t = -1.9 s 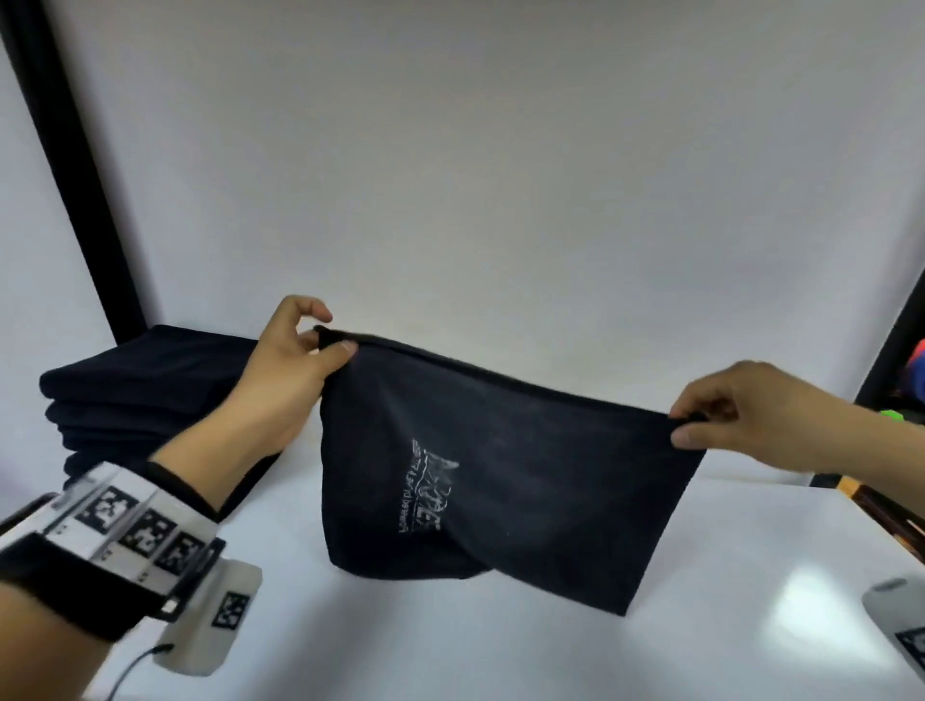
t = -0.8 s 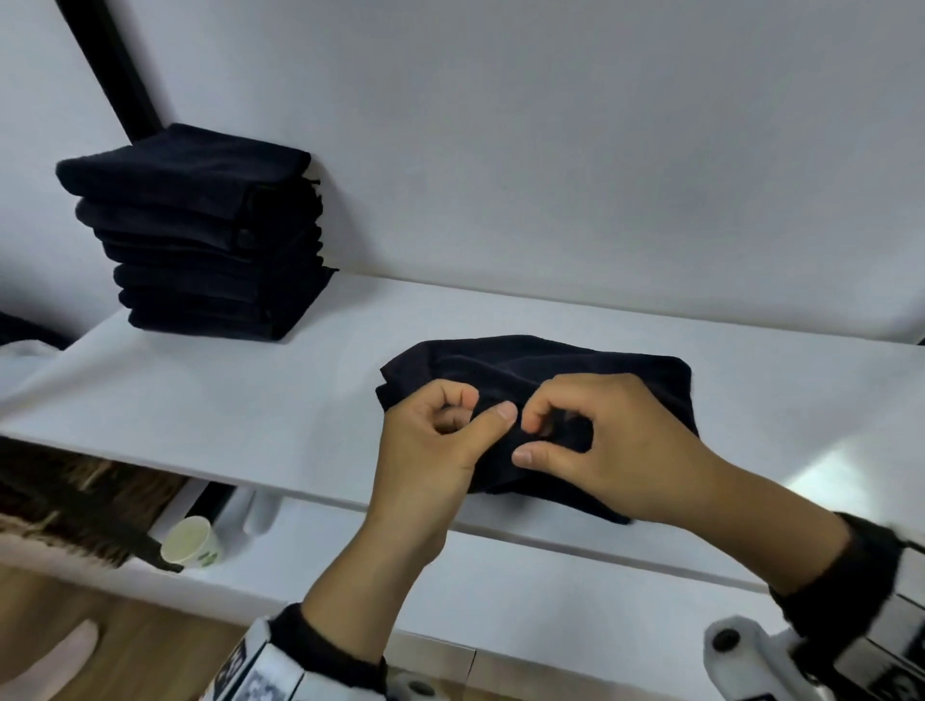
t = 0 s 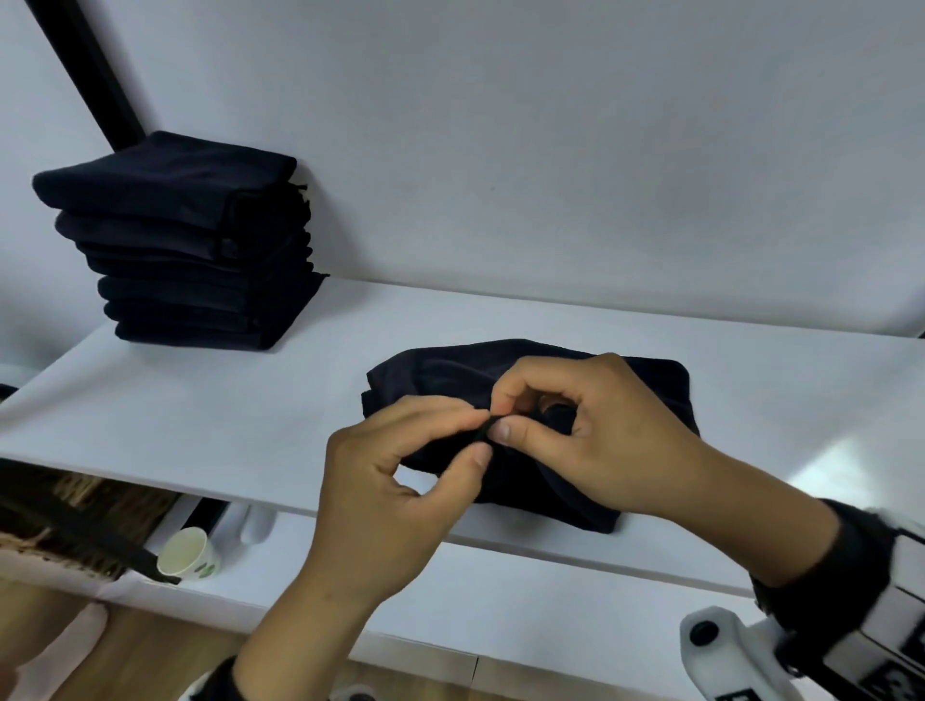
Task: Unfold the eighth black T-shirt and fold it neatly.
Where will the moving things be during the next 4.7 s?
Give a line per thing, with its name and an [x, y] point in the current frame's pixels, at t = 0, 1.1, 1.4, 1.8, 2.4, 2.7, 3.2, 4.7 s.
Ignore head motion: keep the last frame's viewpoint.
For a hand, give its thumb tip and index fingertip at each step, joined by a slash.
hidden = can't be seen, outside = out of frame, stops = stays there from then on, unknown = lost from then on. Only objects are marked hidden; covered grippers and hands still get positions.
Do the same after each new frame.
black cloth with white logo: [549, 419] [588, 200] [638, 158] [625, 228] [639, 150] [580, 450] [577, 431] [564, 431]
left hand: [475, 442]/[493, 416] outside outside outside [401, 69]/[412, 57] [337, 435]/[350, 442] [417, 308]/[422, 295] [606, 380]/[604, 334]
right hand: [496, 427]/[502, 426] outside outside outside outside [910, 479]/[916, 474] [751, 361]/[762, 361] [621, 584]/[608, 499]

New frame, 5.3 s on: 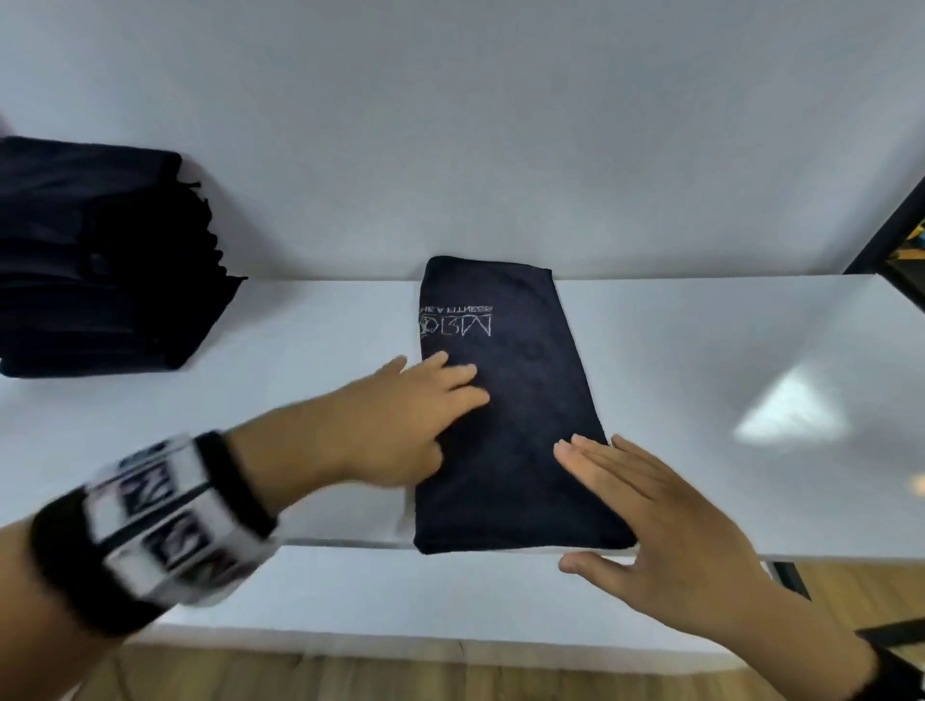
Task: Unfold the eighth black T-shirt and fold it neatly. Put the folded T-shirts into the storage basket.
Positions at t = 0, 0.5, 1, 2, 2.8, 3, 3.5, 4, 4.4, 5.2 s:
black cloth with white logo: [509, 412] [503, 450] [468, 449] [429, 457] [34, 159] [51, 167] outside outside [35, 181] [289, 361]
stack of folded black cloths: [98, 210] [98, 210] [98, 210] [98, 210] [98, 210] outside outside outside [3, 237] [294, 420]
left hand: [448, 441]/[492, 383] [418, 589]/[453, 554] [407, 462]/[358, 348] [363, 467]/[314, 386] outside outside outside outside outside/[8, 192] [205, 341]/[239, 347]
right hand: [561, 555]/[553, 448] [610, 554]/[579, 529] [514, 359]/[501, 360] [435, 395]/[427, 421] [57, 177]/[78, 183] [61, 185]/[117, 203] [3, 102]/[77, 127] [12, 103]/[47, 137] [59, 199]/[116, 229] [314, 325]/[354, 374]

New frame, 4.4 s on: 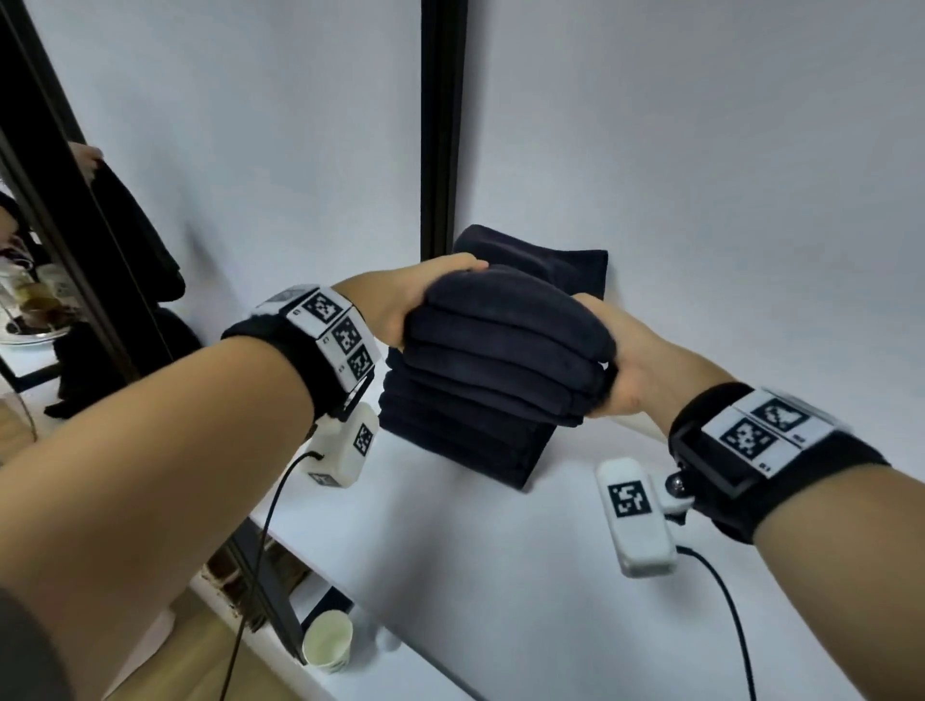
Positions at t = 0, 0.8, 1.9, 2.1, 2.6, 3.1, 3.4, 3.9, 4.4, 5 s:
black cloth with white logo: [517, 296] [762, 615] outside outside outside outside stops
stack of folded black cloths: [506, 350] [756, 695] outside outside outside outside stops
stack of folded black cloths: [465, 431] [465, 431] [465, 431] [465, 431] [465, 431] [465, 431] [465, 431] [465, 431] [465, 431] [480, 384]
left hand: [497, 265]/[496, 300] [701, 559]/[652, 533] outside outside outside outside outside outside [359, 411]/[379, 393] [449, 344]/[439, 353]
right hand: [534, 319]/[530, 341] [814, 588]/[772, 629] outside outside outside outside outside outside [521, 421]/[536, 434] [521, 356]/[519, 380]

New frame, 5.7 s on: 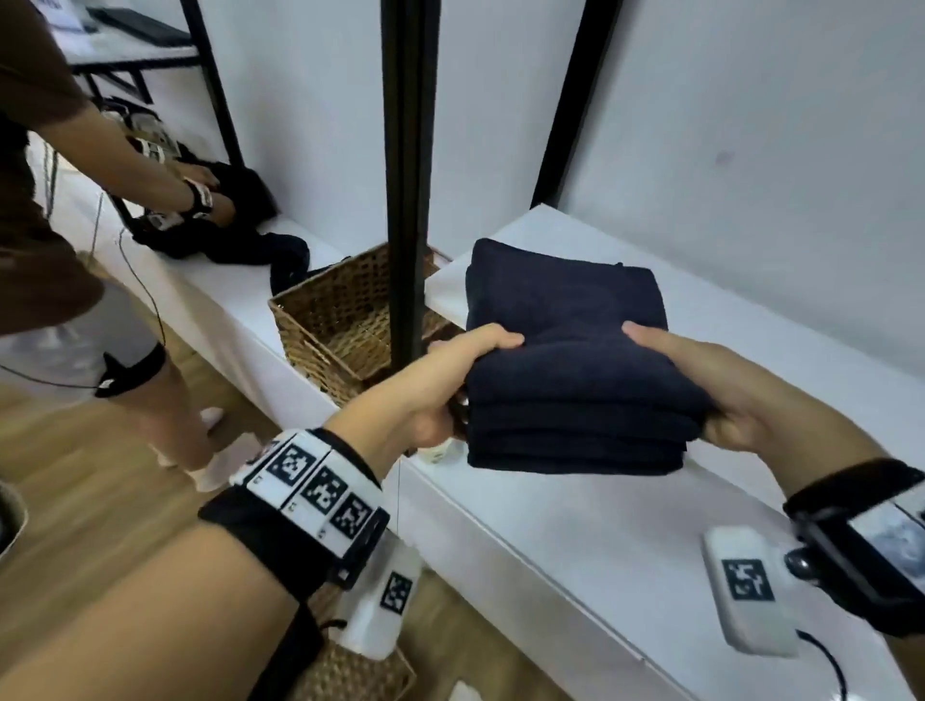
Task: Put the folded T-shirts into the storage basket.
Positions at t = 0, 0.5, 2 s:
stack of folded black cloths: [575, 361] [265, 660] [242, 657]
left hand: [537, 335]/[522, 350] [183, 661]/[210, 645] [250, 672]/[219, 657]
right hand: [625, 323]/[609, 350] [299, 633]/[317, 590] [262, 654]/[255, 622]

